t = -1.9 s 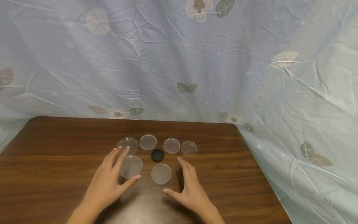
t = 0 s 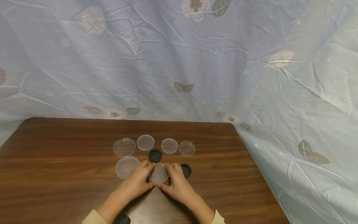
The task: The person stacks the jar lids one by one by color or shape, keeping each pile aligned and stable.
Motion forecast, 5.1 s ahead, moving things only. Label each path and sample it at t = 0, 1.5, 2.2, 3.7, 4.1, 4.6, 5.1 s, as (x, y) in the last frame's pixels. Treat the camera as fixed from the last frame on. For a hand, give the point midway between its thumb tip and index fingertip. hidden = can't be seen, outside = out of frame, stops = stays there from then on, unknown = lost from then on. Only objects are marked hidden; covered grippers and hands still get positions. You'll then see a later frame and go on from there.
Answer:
medium clear plastic lid: (159, 174) (154, 181) (134, 189) (118, 204) stops
left hand: (155, 174) (151, 182) (134, 189) (118, 205) (118, 205) (119, 204) (121, 203)
right hand: (161, 174) (155, 181) (137, 189) (121, 204) stops

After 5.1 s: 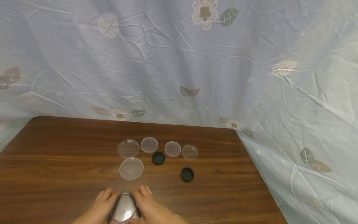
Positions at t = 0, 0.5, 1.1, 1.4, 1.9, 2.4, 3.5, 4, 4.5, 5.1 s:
left hand: (125, 205) (125, 207) (128, 198) (128, 185) (131, 155) (139, 137) (150, 142) (150, 144) stops
right hand: (127, 206) (128, 206) (135, 197) (145, 183) (154, 162) (158, 146) (154, 142) (152, 144) stops

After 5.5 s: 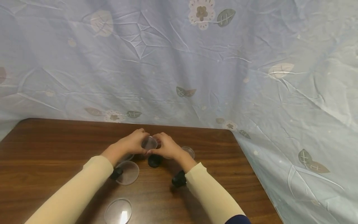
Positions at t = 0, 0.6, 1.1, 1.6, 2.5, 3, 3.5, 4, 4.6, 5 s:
medium clear plastic lid: (149, 144) (142, 148) (132, 172) (123, 196) (118, 211) stops
left hand: (149, 144) (142, 146) (132, 171) (125, 193) (120, 213) (120, 213) (120, 213) (121, 213) (120, 211) (118, 209)
right hand: (150, 144) (145, 149) (137, 172) (129, 193) (121, 210) stops

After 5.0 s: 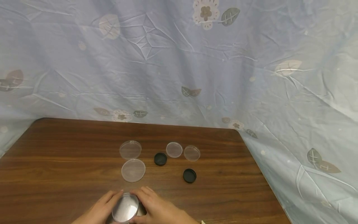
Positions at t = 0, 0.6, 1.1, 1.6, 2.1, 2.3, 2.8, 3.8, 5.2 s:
left hand: (126, 204) (126, 206) (127, 206) (126, 206) (126, 206) (125, 207) (126, 207) (144, 158) (173, 146)
right hand: (128, 207) (128, 207) (128, 207) (128, 207) (129, 207) (129, 207) (130, 206) (171, 163) (177, 150)

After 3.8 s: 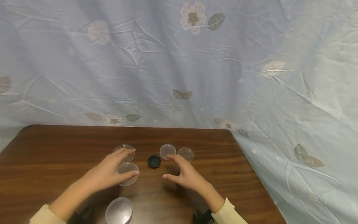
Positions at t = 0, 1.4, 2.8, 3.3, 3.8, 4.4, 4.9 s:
medium clear plastic lid: (168, 152) (168, 151) (168, 151) (168, 150) (163, 151) (158, 157) (152, 162)
left hand: (137, 160) (166, 148) (166, 151) (167, 151) (163, 151) (156, 156) (150, 161)
right hand: (164, 165) (171, 152) (169, 152) (169, 150) (165, 151) (160, 157) (154, 163)

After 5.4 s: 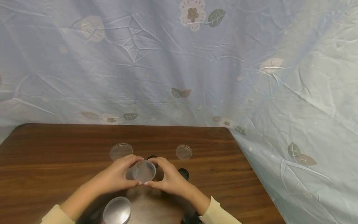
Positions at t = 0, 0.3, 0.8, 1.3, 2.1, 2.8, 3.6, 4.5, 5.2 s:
medium clear plastic lid: (144, 172) (139, 179) (133, 186) (126, 194) (118, 204) (116, 209) stops
left hand: (143, 171) (139, 177) (133, 185) (127, 193) (118, 204) (118, 209) (117, 211) stops
right hand: (147, 172) (142, 177) (136, 185) (130, 193) (121, 203) (119, 208) stops

